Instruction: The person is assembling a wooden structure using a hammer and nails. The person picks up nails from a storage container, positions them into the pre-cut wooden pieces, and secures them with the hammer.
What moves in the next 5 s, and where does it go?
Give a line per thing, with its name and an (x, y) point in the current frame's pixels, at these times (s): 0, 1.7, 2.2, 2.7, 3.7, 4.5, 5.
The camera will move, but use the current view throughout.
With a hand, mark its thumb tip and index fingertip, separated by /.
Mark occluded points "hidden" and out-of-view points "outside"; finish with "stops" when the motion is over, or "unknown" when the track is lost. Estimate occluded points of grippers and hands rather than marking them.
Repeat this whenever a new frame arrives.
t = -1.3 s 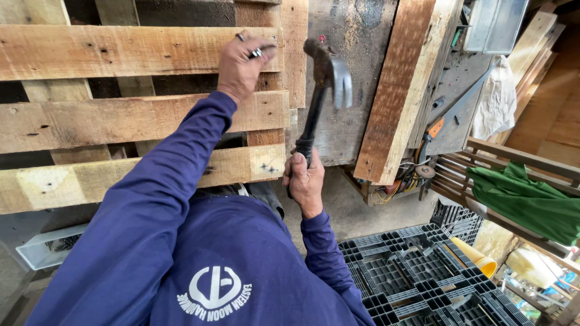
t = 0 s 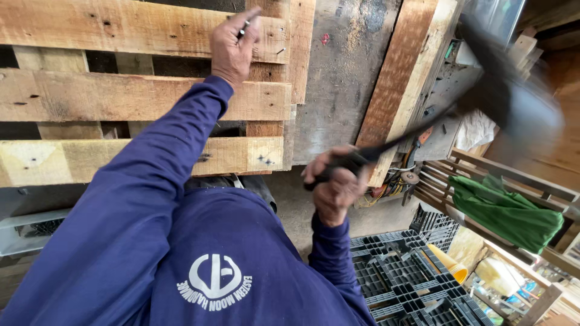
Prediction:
claw hammer with black grip: (426, 127) (326, 103) (328, 115) (328, 115) (328, 115) (328, 115) (311, 111)
bunch of metal nails: (243, 30) hidden hidden hidden (213, 108) (251, 130) (248, 91)
light brown wooden plank: (136, 98) (136, 98) (162, 103) (159, 96) (148, 101) (112, 104) (112, 104)
left hand: (257, 23)/(259, 12) (242, 29)/(234, 41) (224, 127)/(200, 73) (221, 125)/(204, 69) (231, 117)/(223, 92) (261, 123)/(263, 124) (265, 91)/(263, 85)
right hand: (338, 170)/(328, 156) (312, 139)/(315, 142) (300, 117)/(307, 106) (292, 112)/(295, 101) (294, 117)/(297, 107) (316, 117)/(311, 107) (298, 141)/(312, 139)

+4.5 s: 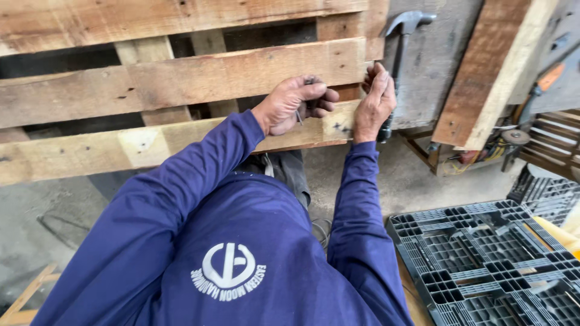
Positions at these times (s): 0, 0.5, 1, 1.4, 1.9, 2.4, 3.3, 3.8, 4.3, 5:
claw hammer with black grip: (398, 68) (375, 70) (329, 122) (339, 115) (413, 169) outside (356, 122) (343, 130) (340, 130) (379, 153)
bunch of metal nails: (307, 94) (303, 48) (311, 52) (308, 52) (293, 43) (280, 26) (288, 30) (305, 58) (295, 25) (291, 33)
left hand: (318, 85)/(320, 87) (322, 45)/(319, 39) (324, 52)/(326, 44) (324, 53)/(325, 45) (299, 36)/(300, 35) (289, 24)/(291, 24) (311, 30)/(309, 25) (316, 61)/(318, 59) (299, 24)/(306, 18) (305, 24)/(301, 23)
right hand: (382, 75)/(375, 65) (360, 108)/(377, 105) (307, 160)/(308, 163) (320, 152)/(318, 153) (334, 176)/(336, 162) (394, 240)/(389, 185) (322, 153)/(320, 150) (314, 158)/(314, 159) (344, 150)/(330, 156) (341, 185)/(340, 177)

